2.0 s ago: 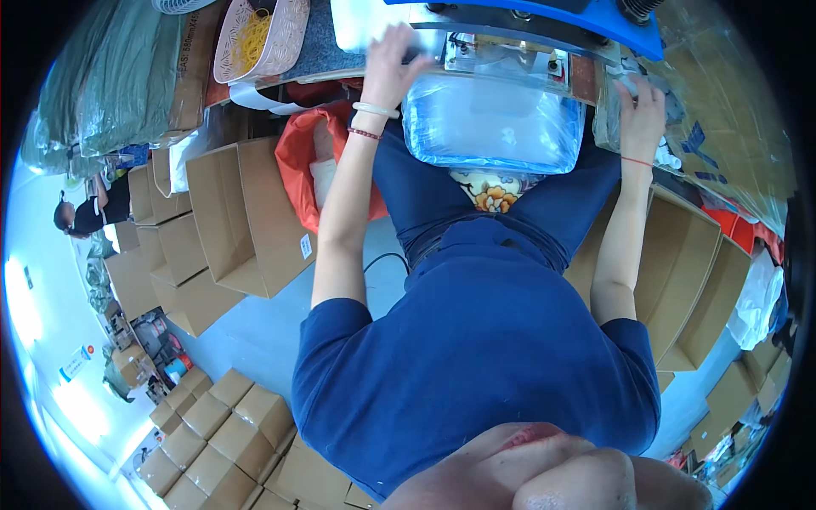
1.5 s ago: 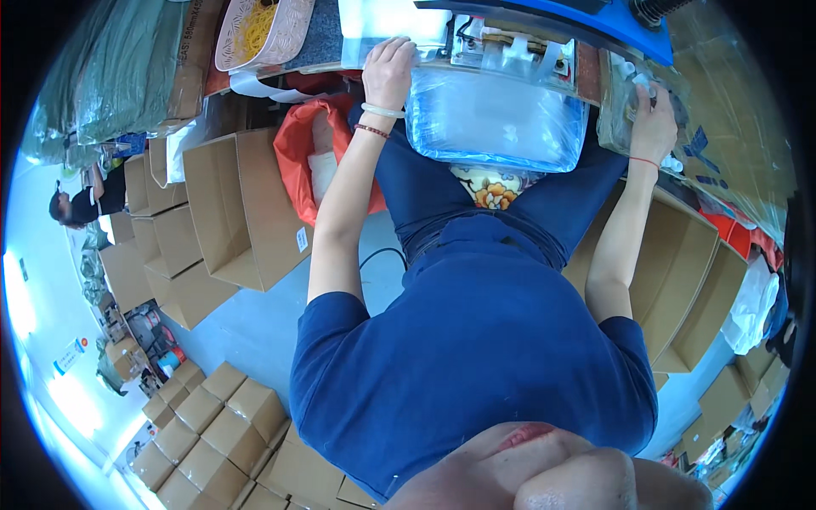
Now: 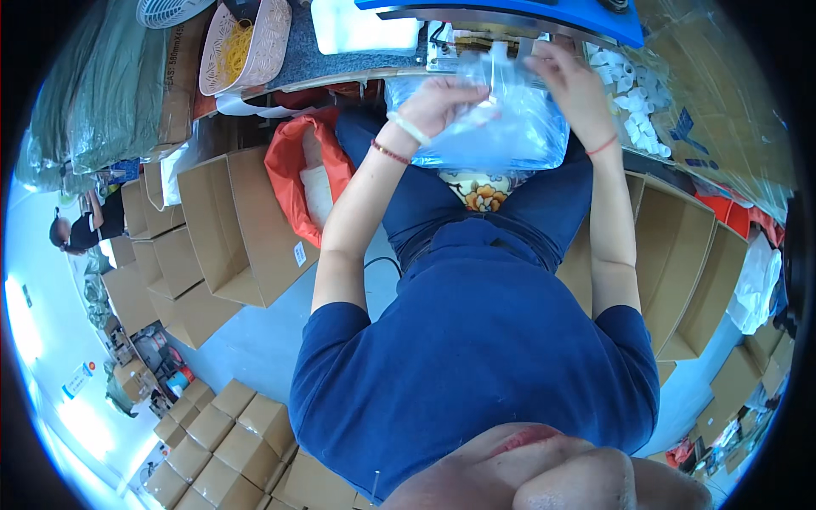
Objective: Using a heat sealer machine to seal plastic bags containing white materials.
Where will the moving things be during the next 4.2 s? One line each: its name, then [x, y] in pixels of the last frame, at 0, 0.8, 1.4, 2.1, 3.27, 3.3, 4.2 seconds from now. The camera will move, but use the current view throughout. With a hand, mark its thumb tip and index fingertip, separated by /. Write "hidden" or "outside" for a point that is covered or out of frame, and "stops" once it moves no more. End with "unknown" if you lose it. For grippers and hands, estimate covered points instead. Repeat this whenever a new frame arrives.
clear plastic bag: [491, 112] [485, 86] hidden hidden hidden hidden hidden
clear plastic bag: hidden [367, 54] [351, 66] [483, 125] [482, 68] [482, 68] hidden
white plastic spout: hidden [613, 74] [513, 86] [506, 90] hidden hidden hidden
clear plastic bag: hidden hidden hidden hidden [427, 80] [434, 81] [490, 100]
white plastic spout: hidden hidden hidden hidden [494, 97] [494, 89] [497, 45]
left hand: [481, 89]/[491, 91] [382, 74]/[384, 63] [372, 65]/[376, 52] [472, 116]/[475, 110] [405, 83]/[405, 73] [410, 86]/[410, 75] [479, 72]/[491, 72]
right hand: [536, 69]/[539, 55] [599, 82]/[603, 68] [514, 102]/[518, 80] [510, 96]/[509, 76] [513, 101]/[514, 80] [506, 100]/[508, 79] [574, 63]/[580, 51]

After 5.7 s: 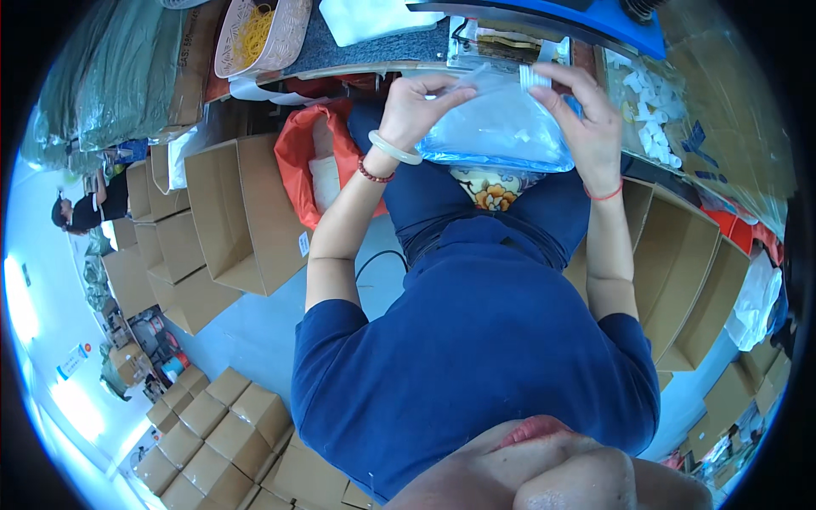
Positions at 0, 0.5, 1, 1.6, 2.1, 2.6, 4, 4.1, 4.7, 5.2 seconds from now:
clear plastic bag: [485, 105] [511, 103] [505, 86] [505, 86] hidden hidden hidden hidden hidden hidden
white plastic spout: [533, 78] [519, 46] [516, 53] [512, 61] hidden hidden hidden hidden hidden hidden
clear plastic bag: hidden hidden [370, 15] [456, 90] [500, 115] [506, 126] hidden hidden hidden hidden
white plastic spout: hidden hidden hidden [535, 97] [530, 68] [516, 91] hidden hidden hidden hidden
clear plastic bag: hidden hidden hidden hidden hidden hidden [479, 108] [482, 105] [507, 115] [504, 114]
white plastic spout: hidden hidden hidden hidden hidden hidden [520, 69] [505, 73] [532, 71] [544, 66]
left hand: [469, 94]/[467, 87] [499, 80]/[509, 83] [431, 30]/[408, 7] [449, 82]/[442, 75] [494, 110]/[498, 106] [501, 117]/[505, 118] [461, 86]/[460, 78] [471, 91]/[470, 84] [495, 81]/[503, 79] [493, 97]/[493, 90]
right hand: [537, 101]/[536, 81] [575, 66]/[579, 52] [616, 75]/[620, 62] [537, 104]/[542, 86] [529, 82]/[530, 67] [524, 90]/[521, 77] [518, 91]/[521, 67] [515, 84]/[515, 59] [531, 91]/[533, 74] [540, 86]/[543, 67]

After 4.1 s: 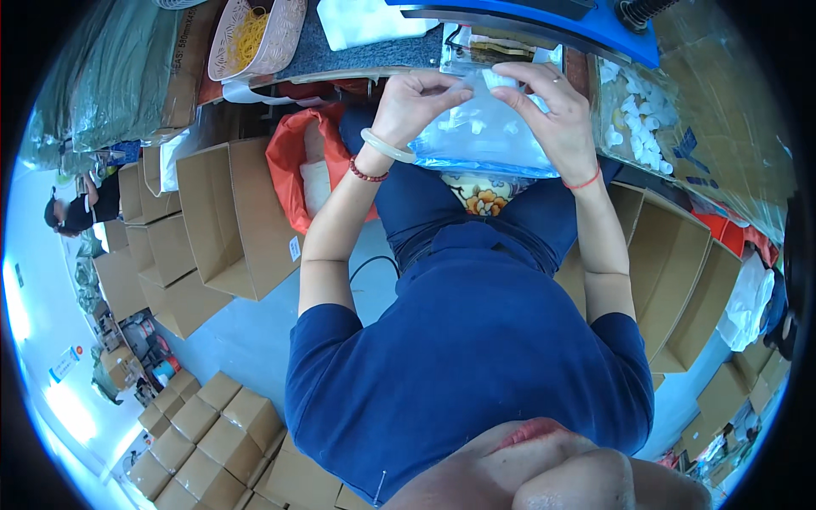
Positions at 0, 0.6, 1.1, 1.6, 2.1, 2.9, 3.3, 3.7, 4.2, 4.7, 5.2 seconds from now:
clear plastic bag: [474, 112] [498, 121] [496, 121] [501, 125] [502, 135] [495, 96] [495, 96] hidden hidden hidden hidden
white plastic spout: [498, 80] [525, 78] [537, 73] [526, 75] [514, 107] hidden hidden hidden hidden hidden hidden
clear plastic bag: hidden hidden hidden hidden hidden hidden [381, 28] [383, 55] [470, 110] [502, 103] [497, 86]
white plastic spout: hidden hidden hidden hidden hidden hidden [618, 92] [590, 87] [523, 82] [514, 53] [510, 52]
left hand: [464, 98]/[463, 90] [488, 88]/[496, 86] [486, 103]/[486, 97] [497, 114]/[499, 116] [500, 131]/[498, 130] [360, 11]/outside [387, 23]/outside [409, 74]/[410, 66] [458, 101]/[457, 90] [493, 91]/[501, 93] [422, 45]/[412, 24]
right hand: [508, 92]/[509, 67] [524, 98]/[525, 81] [532, 94]/[536, 74] [529, 92]/[529, 75] [520, 112]/[517, 95] [609, 106]/[614, 91] [613, 100]/[618, 87] [584, 100]/[592, 86] [521, 101]/[524, 80] [568, 77]/[570, 63] [612, 79]/[616, 68]

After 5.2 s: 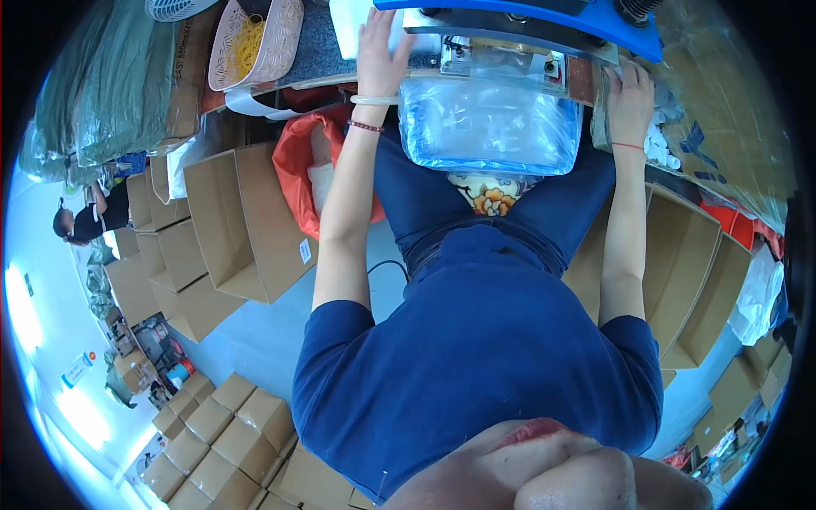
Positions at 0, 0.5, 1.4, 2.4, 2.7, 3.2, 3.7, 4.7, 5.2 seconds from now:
clear plastic bag: [376, 28] [454, 94] [501, 89] hidden hidden hidden hidden hidden hidden
clear plastic bag: hidden hidden hidden [499, 126] [499, 123] [503, 97] [497, 88] hidden hidden
white plastic spout: hidden hidden hidden [520, 89] [521, 86] [508, 47] hidden hidden hidden
clear plastic bag: hidden hidden hidden hidden hidden hidden hidden [501, 119] [502, 85]
left hand: [421, 45]/[409, 25] [441, 94]/[439, 86] [481, 80]/[482, 77] [486, 124]/[490, 123] [491, 116]/[491, 110] [495, 77]/[506, 78] [416, 63]/[411, 40] [488, 96]/[499, 98] [419, 52]/[411, 34]
right hand: [615, 72]/[619, 61] [530, 110]/[531, 89] [608, 71]/[614, 62] [528, 96]/[527, 77] [532, 96]/[531, 76] [604, 85]/[608, 68] [620, 77]/[624, 62] [549, 82]/[550, 66] [611, 91]/[622, 77]

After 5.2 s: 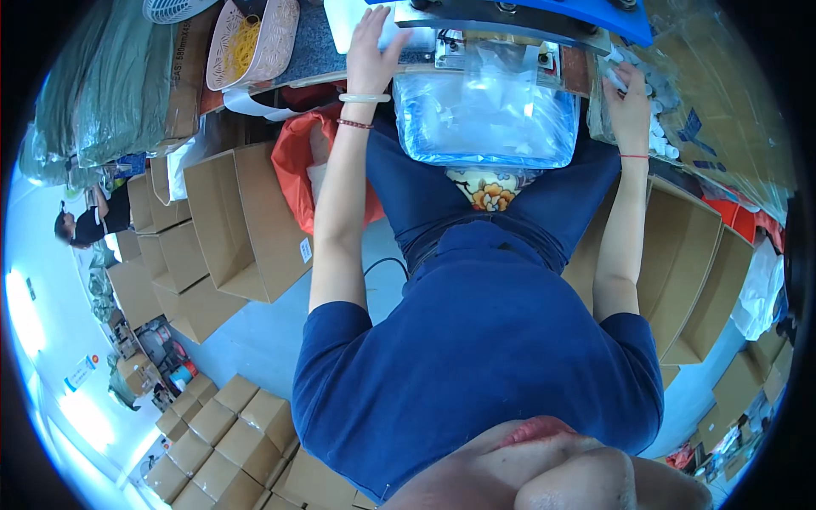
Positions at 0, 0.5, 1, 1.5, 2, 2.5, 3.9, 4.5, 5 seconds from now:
clear plastic bag: [372, 25] [452, 89] [492, 117] [494, 82] hidden hidden hidden hidden hidden
white plastic spout: [616, 76] [512, 88] [515, 69] hidden hidden hidden hidden hidden hidden
clear plastic bag: hidden hidden hidden hidden [453, 86] [495, 119] hidden hidden hidden
white plastic spout: hidden hidden hidden hidden [506, 87] [510, 63] hidden hidden hidden
clear plastic bag: hidden hidden hidden hidden hidden hidden [490, 122] [497, 73] [497, 73]
clear plastic bag: hidden hidden hidden hidden hidden hidden hidden [371, 24] [445, 78]
white plastic spout: hidden hidden hidden hidden hidden hidden hidden [613, 72] [512, 100]
left hand: [413, 47]/[406, 31] [424, 88]/[419, 78] [485, 109]/[493, 110] [431, 49]/[420, 32] [426, 87]/[425, 77] [482, 94]/[492, 99] [484, 114]/[490, 117] [423, 43]/[415, 28] [424, 84]/[420, 76]
right hand: [607, 82]/[617, 68] [511, 101]/[512, 80] [524, 78]/[524, 66] [607, 61]/[614, 48] [515, 100]/[516, 78] [531, 72]/[527, 56] [510, 80]/[508, 64] [610, 80]/[615, 70] [515, 108]/[518, 89]

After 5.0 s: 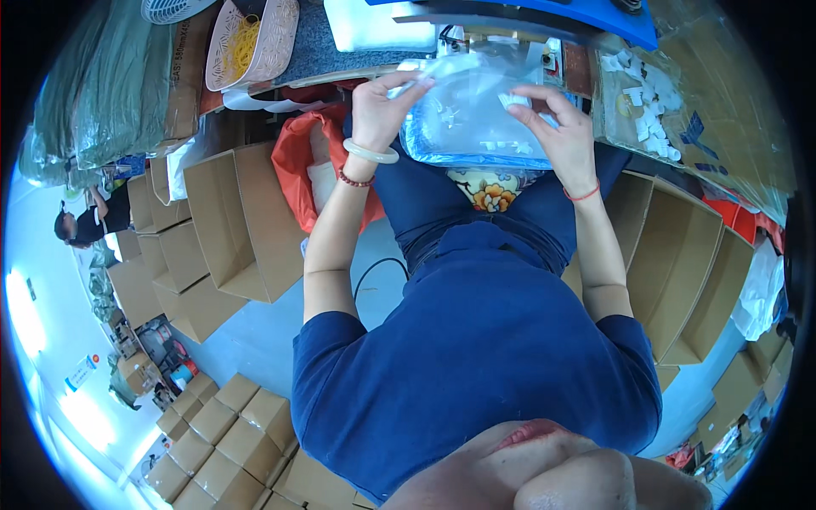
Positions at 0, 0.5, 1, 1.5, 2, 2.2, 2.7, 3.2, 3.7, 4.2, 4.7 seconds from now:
clear plastic bag: [446, 79] [494, 129] [497, 77] [497, 77] hidden hidden hidden hidden hidden hidden hidden
clear plastic bag: hidden hidden hidden [432, 78] [493, 128] [499, 115] [502, 111] [499, 76] [499, 76] hidden hidden
white plastic spout: hidden hidden hidden [533, 106] [511, 93] [525, 69] [511, 56] hidden hidden hidden hidden
clear plastic bag: hidden hidden hidden hidden hidden hidden hidden hidden [448, 81] [494, 124] [496, 84]
white plastic spout: hidden hidden hidden hidden hidden hidden hidden hidden [513, 107] [511, 84] hidden
left hand: [425, 85]/[422, 76] [482, 116]/[491, 118] [453, 61]/[449, 59] [412, 83]/[407, 72] [478, 123]/[481, 121] [480, 110]/[480, 107] [488, 92]/[498, 95] [443, 45]/[440, 40] [419, 83]/[415, 74] [481, 118]/[488, 118] [450, 56]/[452, 53]
right hand: [517, 109]/[520, 90] [516, 95]/[515, 79] [611, 64]/[614, 49] [539, 111]/[538, 89] [516, 102]/[514, 83] [528, 81]/[529, 65] [541, 68]/[540, 53] [609, 61]/[612, 47] [525, 114]/[522, 95] [516, 89]/[513, 72] [614, 72]/[616, 66]

